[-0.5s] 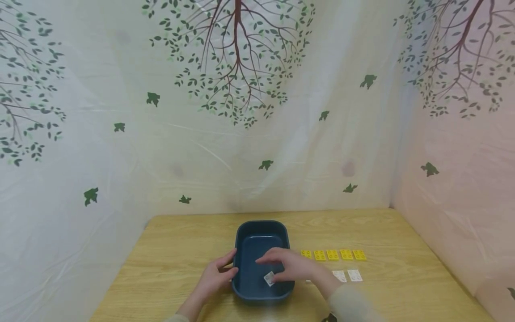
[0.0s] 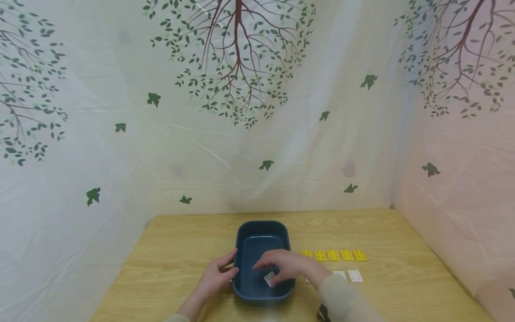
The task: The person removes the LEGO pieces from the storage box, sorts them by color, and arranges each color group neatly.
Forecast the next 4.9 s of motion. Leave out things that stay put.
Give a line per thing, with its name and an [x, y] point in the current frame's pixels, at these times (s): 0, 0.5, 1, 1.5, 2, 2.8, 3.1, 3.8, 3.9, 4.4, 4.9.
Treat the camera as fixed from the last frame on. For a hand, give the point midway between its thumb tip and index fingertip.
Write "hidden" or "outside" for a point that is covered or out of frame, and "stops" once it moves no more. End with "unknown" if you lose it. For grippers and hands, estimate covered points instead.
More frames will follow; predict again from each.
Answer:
white square LEGO piece: [270, 279] [270, 279] [265, 286] [258, 283] [252, 277] [273, 263] [287, 261] [336, 261] [341, 261] [359, 267] [367, 273]
right hand: [262, 277] [266, 281] [263, 285] [255, 283] [252, 277] [273, 264] [286, 262] [335, 261] [341, 262] [359, 268] [366, 274]

